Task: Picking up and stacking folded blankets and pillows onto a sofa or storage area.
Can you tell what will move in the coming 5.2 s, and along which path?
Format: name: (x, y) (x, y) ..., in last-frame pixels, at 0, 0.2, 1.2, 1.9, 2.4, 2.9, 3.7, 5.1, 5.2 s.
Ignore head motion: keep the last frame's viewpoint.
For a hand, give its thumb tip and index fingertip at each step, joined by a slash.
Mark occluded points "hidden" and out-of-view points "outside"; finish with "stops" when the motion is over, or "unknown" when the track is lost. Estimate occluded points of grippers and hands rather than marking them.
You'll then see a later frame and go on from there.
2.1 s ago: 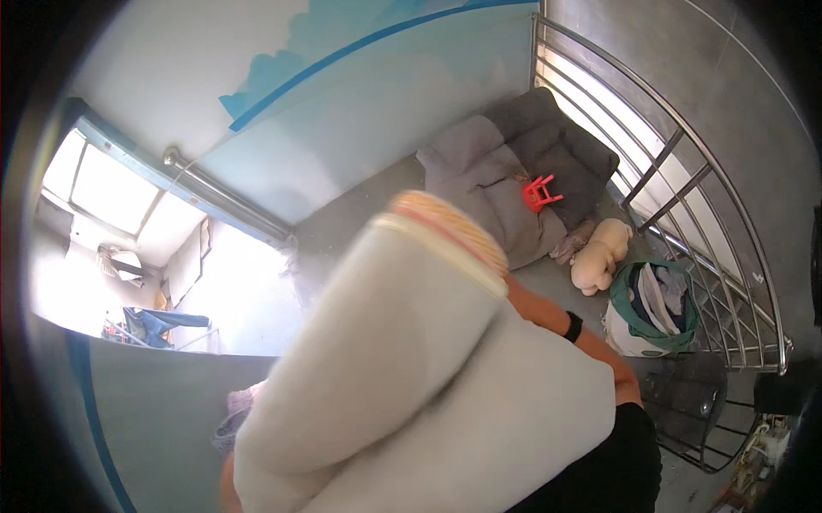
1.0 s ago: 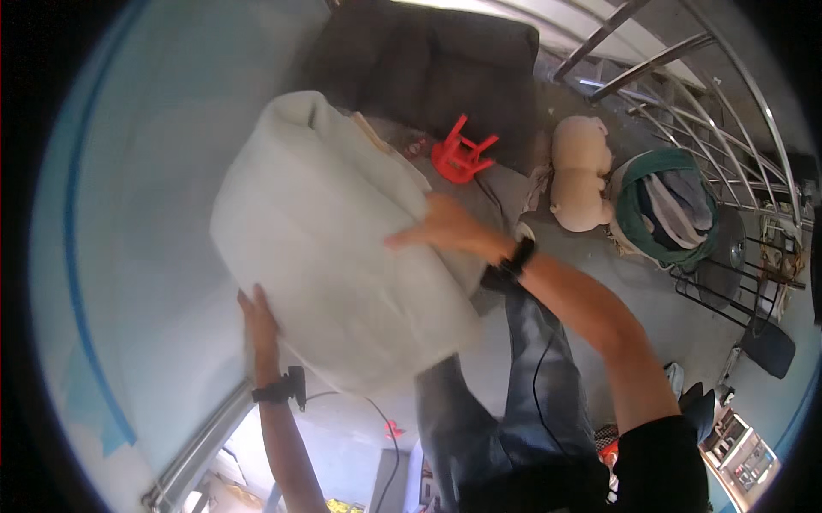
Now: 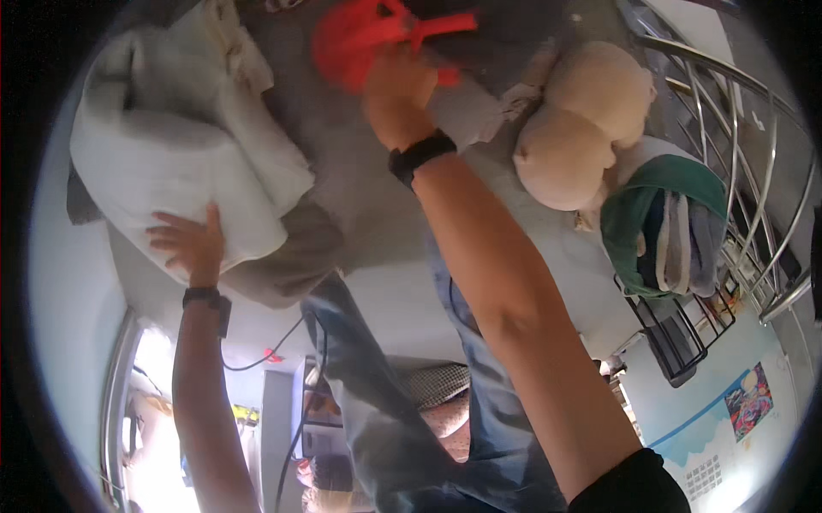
white folded blanket: (186, 147) (186, 149) (186, 161) (214, 171) (194, 164) (205, 156) (235, 153) (186, 159) (169, 144)
small red plastic stool: (372, 38) (374, 44) (612, 5) stops
left hand: (214, 198)/(158, 208) (206, 207)/(155, 217) (209, 214)/(168, 218) (223, 202)/(163, 218) (190, 273)/(164, 270) (219, 225)/(167, 237) (219, 204)/(167, 224) (320, 200)/(293, 152) (330, 236)/(324, 212)
right hand: (385, 64)/(395, 50) (378, 86)/(380, 75) (605, 59)/(598, 45) (391, 149)/(395, 143) (311, 41)/(335, 31) (174, 66)/(163, 2) (166, 51)/outside (384, 184)/(389, 183) (453, 203)/(462, 202)

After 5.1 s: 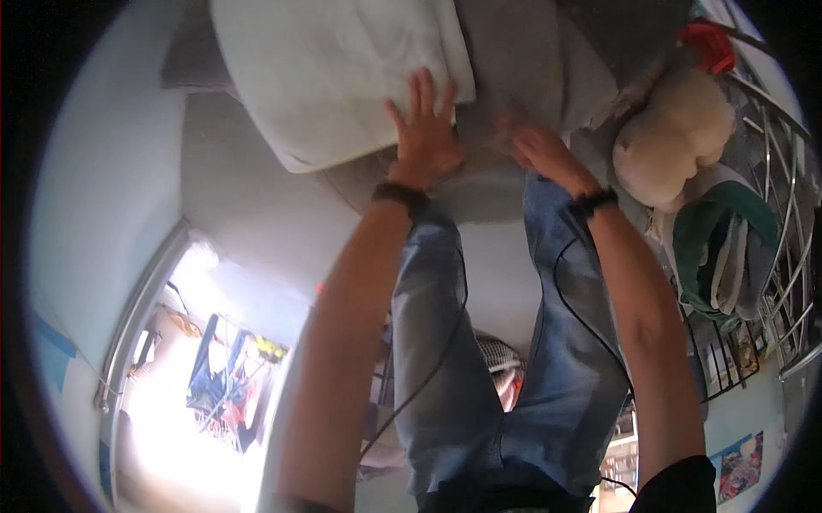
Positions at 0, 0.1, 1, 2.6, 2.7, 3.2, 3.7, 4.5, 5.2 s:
white folded blanket: (340, 64) (321, 41) stops
gray fluffy blanket: hidden hidden (359, 462) (359, 462) (359, 462) (360, 464) (368, 450) (360, 486) (380, 446)
left hand: (460, 139)/(448, 90) (464, 171)/(462, 150) (435, 403)/(440, 397) outside (436, 496)/(433, 495) (404, 462)/(406, 456) (413, 447)/(412, 437) (395, 464)/(382, 456) (386, 448)/(388, 435)
right hand: (514, 144)/(515, 145) (570, 174)/(574, 177) (640, 251)/(644, 231) outside (441, 504)/(438, 505) (351, 465)/(322, 453) (355, 461)/(342, 453) outside/(319, 505) (400, 478)/(393, 469)

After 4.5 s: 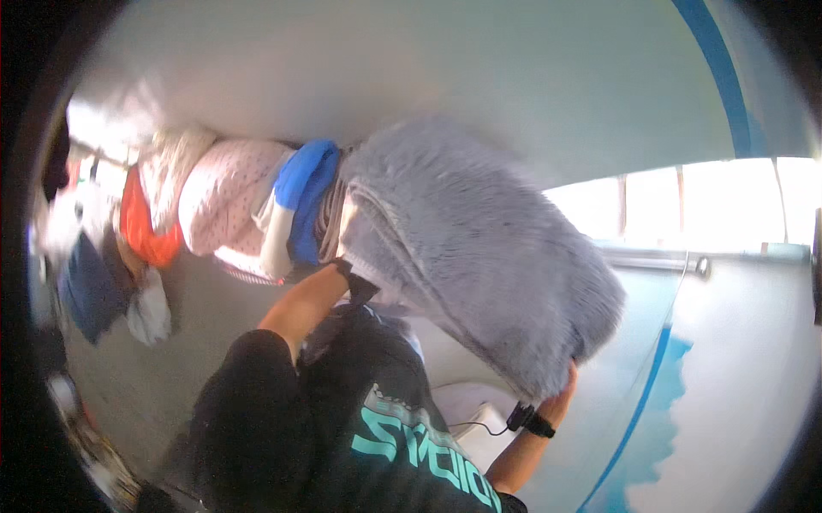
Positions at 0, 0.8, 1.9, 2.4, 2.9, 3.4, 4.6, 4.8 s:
gray fluffy blanket: (482, 250) (438, 310) (452, 466) (519, 469) (529, 446) (499, 441) (462, 445) (454, 434)
left hand: (377, 208)/(409, 227) (398, 227)/(391, 224) (494, 417)/(493, 411) (502, 463)/(509, 453) (522, 431)/(518, 428) (499, 411)/(505, 412) (466, 428)/(464, 425) (452, 409)/(451, 410)
right hand: (564, 369)/(564, 351) (441, 386)/(450, 389) outside (497, 478)/(508, 480) (510, 489)/(523, 486) (468, 466)/(465, 463) (446, 465)/(444, 466) (451, 459)/(452, 461)

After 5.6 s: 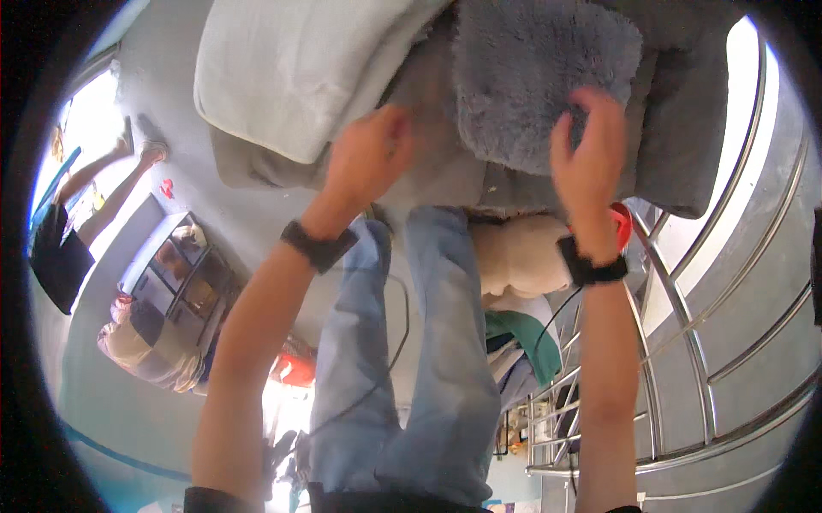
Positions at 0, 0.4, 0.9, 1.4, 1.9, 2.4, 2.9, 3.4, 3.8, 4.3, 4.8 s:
white folded blanket: (302, 64) (316, 88) (319, 110) (330, 116) (383, 61) (341, 76) (336, 53) (284, 24) (273, 26) (257, 53) (283, 68)
left hand: (406, 123)/(394, 113) (294, 114)/(306, 116) (329, 111)/(349, 108) (431, 187)/(408, 153) (473, 163)/(480, 163) (319, 135)/(327, 126) (291, 133)/(319, 123) (191, 103)/(214, 95) (206, 93)/(231, 93) (190, 31)/(201, 23) (196, 56)/(217, 56)
right hand: (561, 108)/(578, 87) (348, 99)/(378, 53) (348, 46)/(391, 39) (404, 67)/(431, 47) (487, 64)/(536, 49) (428, 28)/outside (386, 118)/(418, 107) (249, 114)/(335, 97) (278, 100)/(345, 76) (294, 100)/(334, 78) (327, 115)/(364, 85)

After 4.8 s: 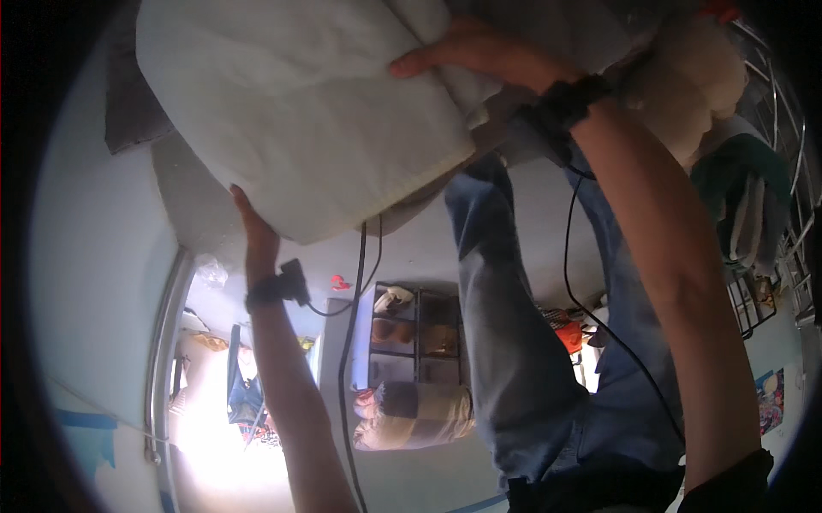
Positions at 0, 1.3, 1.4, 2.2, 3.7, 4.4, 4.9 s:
white folded blanket: (315, 103) (335, 27) (349, 10) (363, 52) stops
left hand: (231, 185)/(255, 166) (503, 93)/(433, 63) (504, 78)/(429, 48) (478, 264)/(471, 255) (625, 344)/(627, 333) (636, 349)/(637, 340) (604, 367)/(604, 359)
right hand: (404, 77)/(404, 32) outside outside (709, 244)/(712, 219) (531, 373)/(531, 360) (486, 349)/(487, 347) (487, 406)/(461, 406)

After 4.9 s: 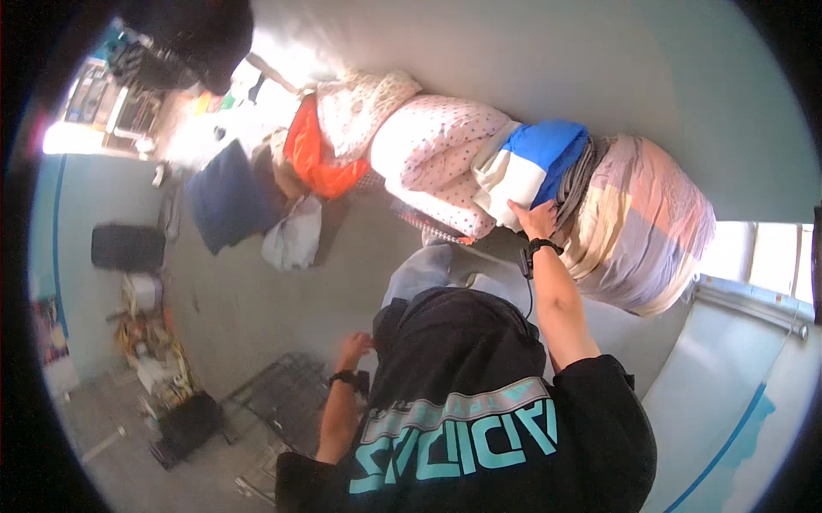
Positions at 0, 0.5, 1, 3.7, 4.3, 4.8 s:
blue and cream folded blanket: (529, 169) (529, 173) (596, 123) (476, 460) (552, 511) (566, 489)
left hand: (362, 332)/(367, 334) (370, 232)/(372, 239) (484, 145)/(513, 166) (523, 479)/(524, 471) outside/(591, 508) (561, 418)/(561, 413)
right hand: (510, 201)/(554, 199) (511, 189)/(535, 193) (715, 159)/(696, 143) (439, 496)/(438, 491) outside (458, 478)/(456, 476)

